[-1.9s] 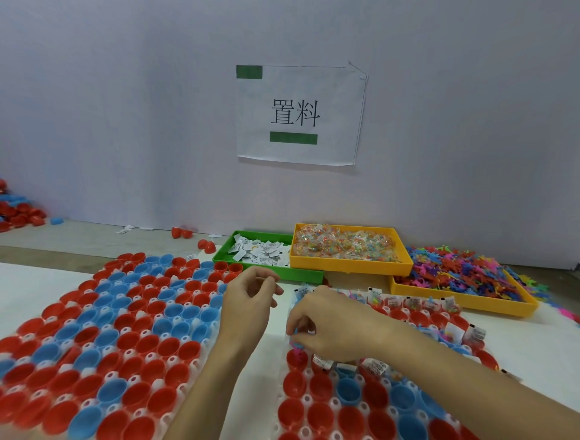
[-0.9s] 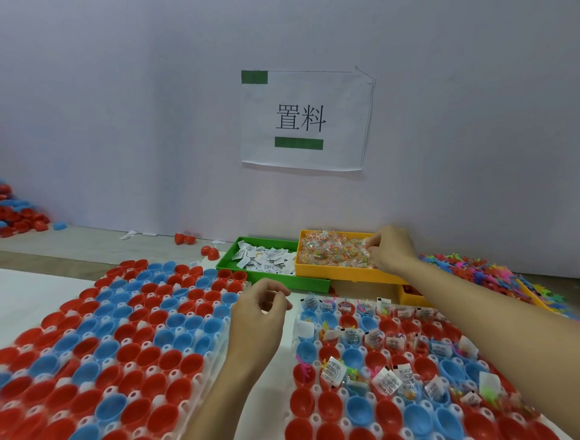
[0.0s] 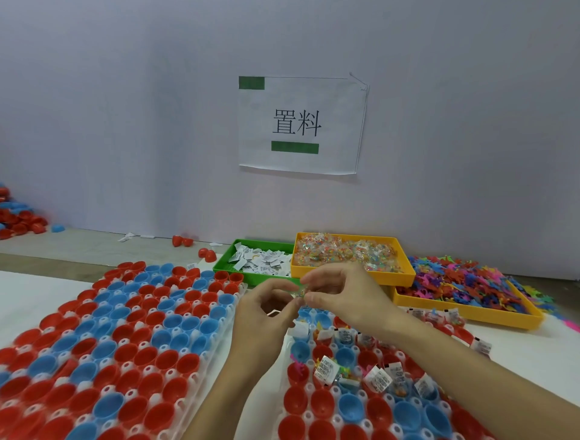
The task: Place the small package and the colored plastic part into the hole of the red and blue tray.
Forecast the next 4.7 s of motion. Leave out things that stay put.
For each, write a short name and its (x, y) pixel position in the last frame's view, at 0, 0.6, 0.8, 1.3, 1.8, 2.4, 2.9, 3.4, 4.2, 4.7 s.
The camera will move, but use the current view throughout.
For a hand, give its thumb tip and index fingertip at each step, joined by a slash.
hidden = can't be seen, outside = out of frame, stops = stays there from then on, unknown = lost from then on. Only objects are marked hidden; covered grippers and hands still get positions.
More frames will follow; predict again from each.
small clear plastic packet: (298, 294) (300, 296) (299, 295) (302, 307) (299, 360) (296, 366) (297, 371) stops
left hand: (303, 299)/(301, 291) (296, 298)/(299, 296) (295, 295)/(298, 291) (300, 308)/(304, 311) (267, 282)/(280, 290) (268, 283)/(279, 286) (262, 288)/(275, 288) (270, 296)/(282, 300) (270, 294)/(282, 297) (271, 293)/(283, 295)
right hand: (302, 295)/(299, 283) (302, 291)/(298, 289) (304, 295)/(297, 289) (304, 301)/(299, 299) (308, 341)/(293, 349) (300, 346)/(284, 355) (286, 286)/(274, 291) (260, 258)/(278, 263) (284, 262)/(276, 261) (281, 242)/(274, 238)

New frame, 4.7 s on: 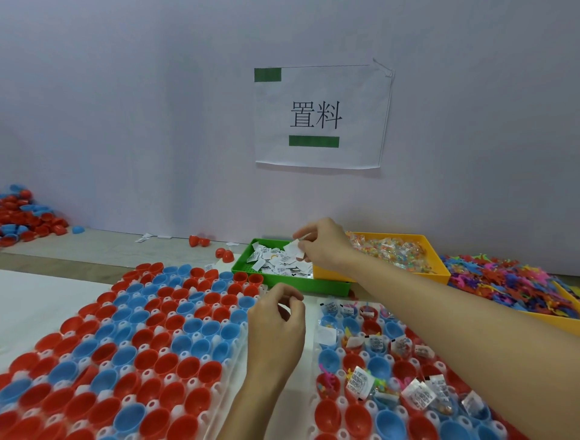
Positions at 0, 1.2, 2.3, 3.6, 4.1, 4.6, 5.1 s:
white printed paper slip: (294, 249) (293, 247) (315, 291) (328, 381) (328, 386) (326, 380) (326, 380)
left hand: (295, 296)/(309, 300) (299, 300)/(313, 304) (314, 297)/(319, 301) (289, 293)/(305, 298) (291, 294)/(306, 299) (293, 294)/(308, 301) (309, 305)/(325, 310)
right hand: (302, 241)/(294, 237) (303, 239)/(296, 242) (326, 281)/(318, 284) (325, 360)/(316, 363) (323, 368)/(317, 372) (323, 361)/(312, 365) (364, 306)/(359, 312)

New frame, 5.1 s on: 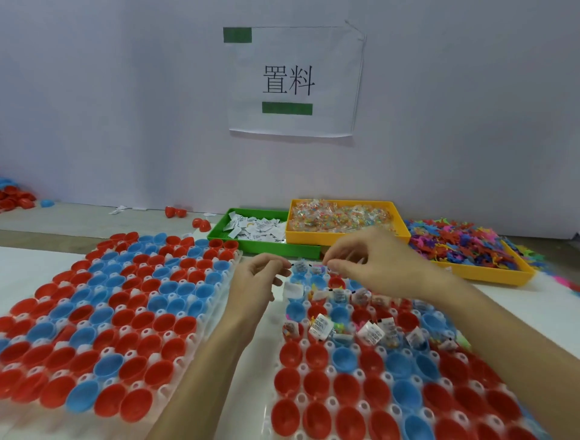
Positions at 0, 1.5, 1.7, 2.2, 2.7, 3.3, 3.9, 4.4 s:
red plastic toy figure: hidden hidden hidden hidden (528, 295) (542, 389) (537, 403) (543, 409)
right hand: (326, 261)/(321, 267) (494, 249)/(485, 243) (459, 251)/(457, 242) (493, 237)/(492, 236) (523, 288)/(525, 283) (537, 381)/(533, 370) (530, 399)/(526, 387) (533, 402)/(530, 393)

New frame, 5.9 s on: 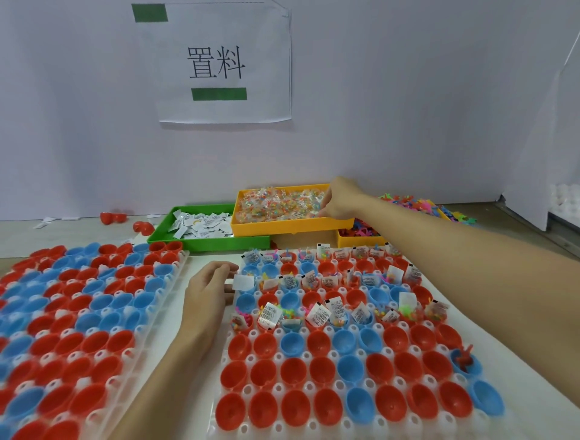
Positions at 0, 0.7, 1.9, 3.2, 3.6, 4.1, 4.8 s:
small clear plastic packet: hidden (401, 242) (467, 359) (468, 360) (467, 361) (468, 361) (463, 357)
right hand: (318, 211)/(323, 208) (400, 223)/(391, 223) (459, 348)/(460, 349) (461, 352)/(463, 354) (457, 350)/(455, 353) (459, 356)/(459, 358) (454, 356)/(458, 347)

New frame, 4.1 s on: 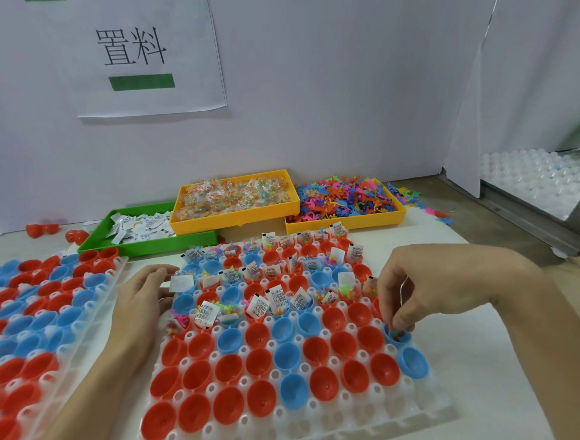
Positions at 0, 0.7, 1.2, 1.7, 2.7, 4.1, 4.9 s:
white printed paper slip: hidden hidden hidden hidden (152, 205) (351, 254) (401, 325)
left hand: (161, 270)/(181, 269) (159, 270)/(179, 269) (152, 265)/(169, 263) (151, 219)/(152, 215) (146, 199)/(147, 198) (327, 253)/(323, 252) (317, 232)/(320, 233)
right hand: (388, 328)/(387, 330) (386, 328)/(389, 319) (377, 308)/(375, 314) (365, 237)/(352, 244) (360, 237)/(352, 237) (360, 257)/(360, 252) (393, 315)/(393, 316)

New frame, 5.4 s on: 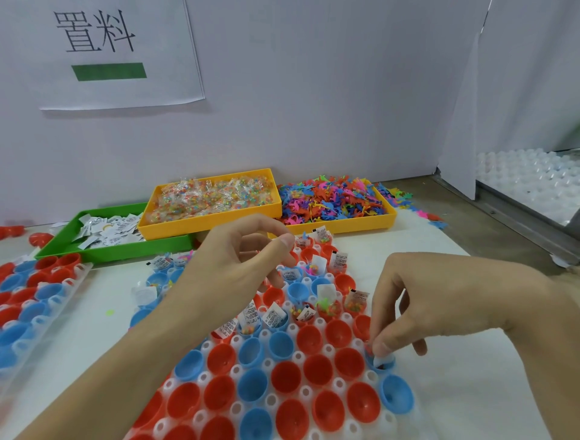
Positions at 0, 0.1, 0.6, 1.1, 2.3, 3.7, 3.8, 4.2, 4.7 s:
white printed paper slip: (383, 357) (382, 358) (382, 359) (383, 356) (381, 358) (390, 347) stops
yellow plastic toy figure: hidden hidden hidden hidden hidden hidden hidden (338, 196) (327, 280)
left hand: (292, 236)/(297, 241) (292, 236)/(297, 243) (287, 232)/(294, 238) (286, 230)/(293, 236) (283, 227)/(289, 231) (104, 267)/(137, 264) stops
right hand: (363, 353)/(362, 351) (365, 355)/(362, 354) (365, 360)/(365, 351) (369, 363)/(369, 322) (370, 369)/(368, 321) (327, 204)/(325, 195) (329, 206)/(323, 202) (344, 199)/(341, 199) (331, 276)/(325, 280)

